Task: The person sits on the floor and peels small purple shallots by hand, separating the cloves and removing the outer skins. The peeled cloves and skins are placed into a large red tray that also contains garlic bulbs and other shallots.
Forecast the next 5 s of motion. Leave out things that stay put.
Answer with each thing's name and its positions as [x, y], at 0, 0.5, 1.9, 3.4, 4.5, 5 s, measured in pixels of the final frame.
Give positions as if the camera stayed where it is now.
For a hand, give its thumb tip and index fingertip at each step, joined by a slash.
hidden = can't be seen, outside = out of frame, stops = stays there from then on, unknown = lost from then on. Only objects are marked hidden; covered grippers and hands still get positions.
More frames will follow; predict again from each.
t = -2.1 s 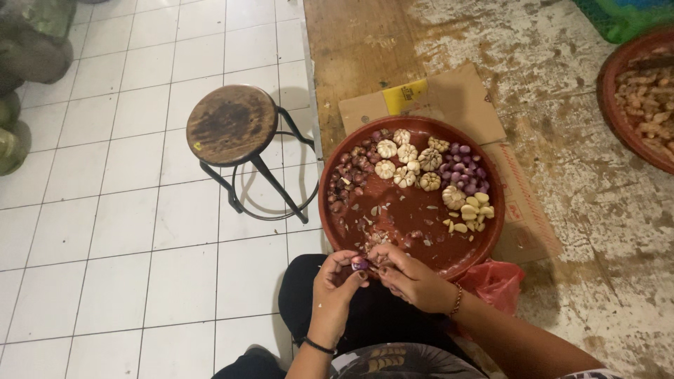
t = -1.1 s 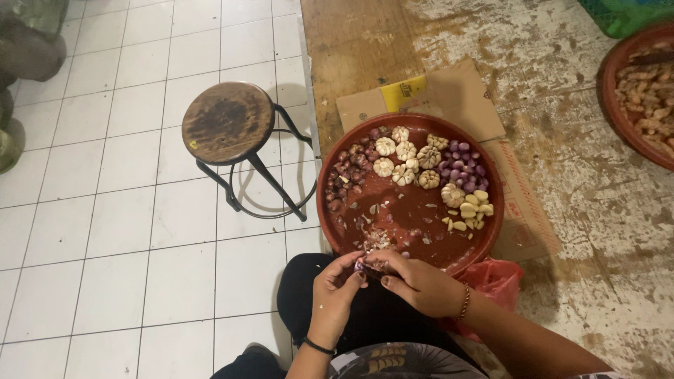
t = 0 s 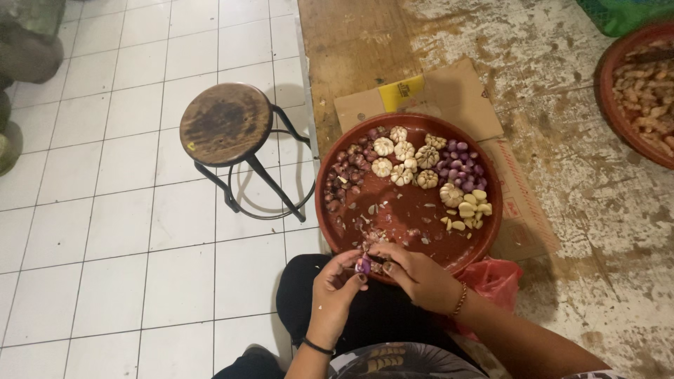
purple shallot: [362, 266] [359, 267] [358, 263] [353, 256] [360, 271] [413, 224]
knife with black and blue handle: [377, 262] [374, 274] [398, 294] [374, 265] hidden hidden
left hand: [362, 276]/[362, 254] [360, 275]/[361, 256] [358, 268]/[356, 259] [346, 261]/[348, 249] [355, 272]/[350, 258] [353, 272]/[359, 262]
right hand: [387, 266]/[374, 251] [386, 282]/[371, 260] [387, 278]/[367, 251] [382, 268]/[369, 244] [382, 279]/[376, 257] [392, 252]/[385, 243]

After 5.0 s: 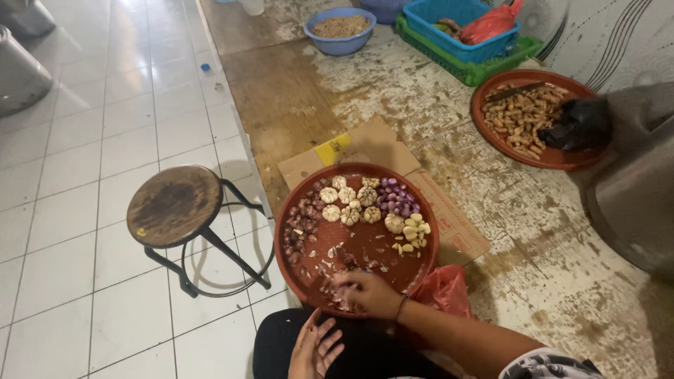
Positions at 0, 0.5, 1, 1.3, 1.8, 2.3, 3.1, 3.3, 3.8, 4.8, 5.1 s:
purple shallot: [359, 263] [395, 210] hidden hidden hidden hidden hidden hidden hidden hidden hidden
knife with black and blue handle: hidden [364, 269] [364, 269] [364, 269] [364, 269] [364, 269] [357, 276] [355, 277] [347, 282] [331, 297] [330, 296]
small purple shallot: hidden hidden hidden hidden hidden hidden [312, 317] [315, 316] [314, 312] [330, 306] [329, 305]
left hand: [312, 323]/[317, 313] [303, 308]/[316, 295] [303, 309]/[317, 305] [305, 311]/[309, 300] [307, 307]/[312, 300] [303, 306]/[301, 305] [313, 321]/[313, 309] [316, 323]/[313, 307] [314, 318]/[312, 306] [327, 307]/[324, 297] [328, 305]/[328, 299]
right hand: [342, 292]/[334, 286] [397, 207]/[393, 201] [375, 247]/[375, 249] [322, 256]/[317, 246] [317, 258]/[314, 249] [317, 280]/[313, 272] [367, 290]/[357, 268] [360, 285]/[347, 267] [359, 289]/[344, 271] [342, 314]/[333, 292] [342, 311]/[335, 294]

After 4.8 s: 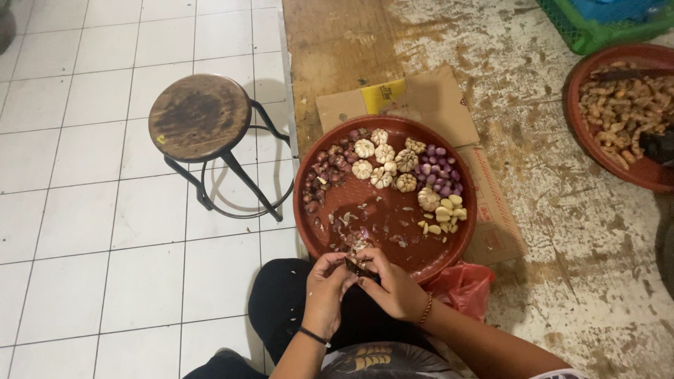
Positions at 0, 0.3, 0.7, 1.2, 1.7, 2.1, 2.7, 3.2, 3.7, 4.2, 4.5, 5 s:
knife with black and blue handle: [360, 271] [359, 268] [359, 264] [382, 288] [363, 272] [364, 271] [387, 290] [362, 267] [395, 293] [422, 312] [362, 277] [358, 272]
right hand: [361, 280]/[357, 256] [363, 277]/[359, 258] [366, 272]/[361, 262] [370, 267]/[362, 265] [374, 284]/[363, 251] [375, 280]/[362, 261] [376, 274]/[365, 256] [369, 278]/[361, 263] [375, 268]/[366, 266] [382, 270]/[373, 252] [371, 288]/[359, 265] [369, 285]/[360, 262]

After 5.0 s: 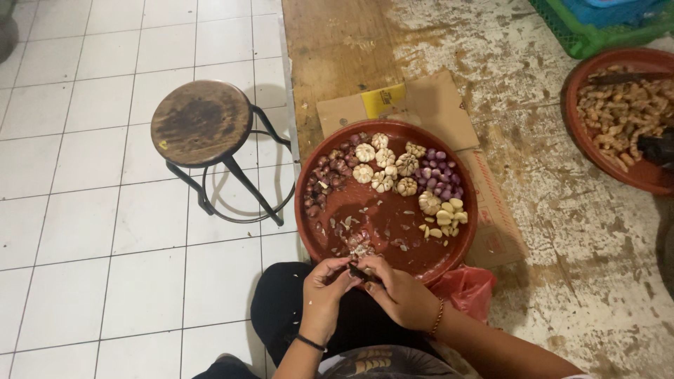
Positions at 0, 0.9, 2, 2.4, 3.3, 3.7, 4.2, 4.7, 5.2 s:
knife with black and blue handle: [362, 274] [360, 278] [362, 280] [365, 279] [367, 278] [391, 300] [392, 300] [365, 278] [389, 302]
right hand: [372, 287]/[362, 264] [368, 289]/[359, 267] [374, 293]/[359, 266] [373, 290]/[364, 265] [377, 288]/[364, 267] [380, 278]/[364, 267] [382, 275]/[367, 266] [374, 291]/[364, 271] [377, 281]/[362, 268]

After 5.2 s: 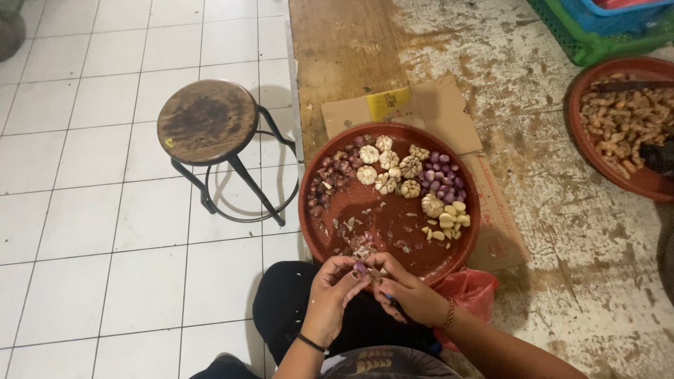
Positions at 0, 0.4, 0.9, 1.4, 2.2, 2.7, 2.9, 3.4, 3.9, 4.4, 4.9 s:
knife with black and blue handle: [393, 301] [392, 300] [427, 313] [349, 285] [369, 321] [372, 323] [373, 324] [373, 320] [375, 317] [377, 312] [356, 293]
small purple shallot: [359, 270] [358, 269] [347, 273] [342, 277] [332, 295] [336, 294] [337, 293] [337, 290] [339, 288] [343, 284] [347, 282]
left hand: [355, 271]/[356, 264] [352, 270]/[354, 262] [343, 275]/[348, 262] [339, 280]/[339, 272] [329, 294]/[334, 285] [334, 295]/[336, 287] [332, 293]/[334, 284] [333, 291]/[335, 283] [335, 287]/[340, 278] [341, 286]/[344, 273] [351, 291]/[349, 276]
right hand: [381, 280]/[367, 267] [379, 278]/[366, 268] [380, 266]/[373, 252] [361, 299]/[350, 273] [357, 301]/[340, 285] [359, 300]/[341, 284] [359, 303]/[342, 285] [359, 298]/[344, 285] [361, 296]/[348, 279] [366, 290]/[351, 277] [366, 297]/[354, 282]

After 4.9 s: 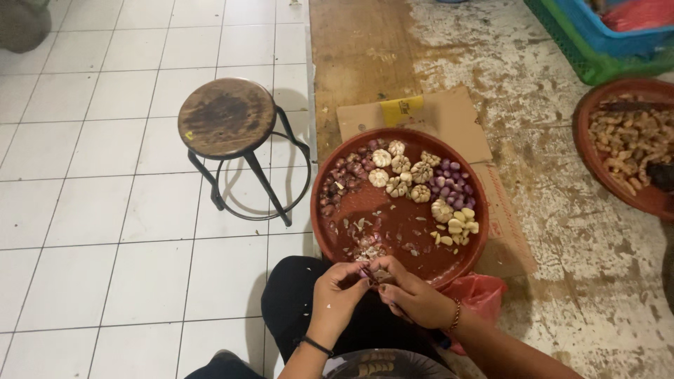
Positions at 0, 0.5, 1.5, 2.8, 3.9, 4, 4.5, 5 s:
knife with black and blue handle: [374, 282] [405, 303] [406, 307] [381, 278] [404, 300] [380, 280] [404, 298] [431, 314]
right hand: [384, 286]/[371, 272] [392, 277]/[378, 267] [391, 282]/[377, 268] [389, 283]/[378, 269] [393, 280]/[383, 264] [390, 286]/[380, 266] [395, 276]/[382, 264] [400, 267]/[394, 255]

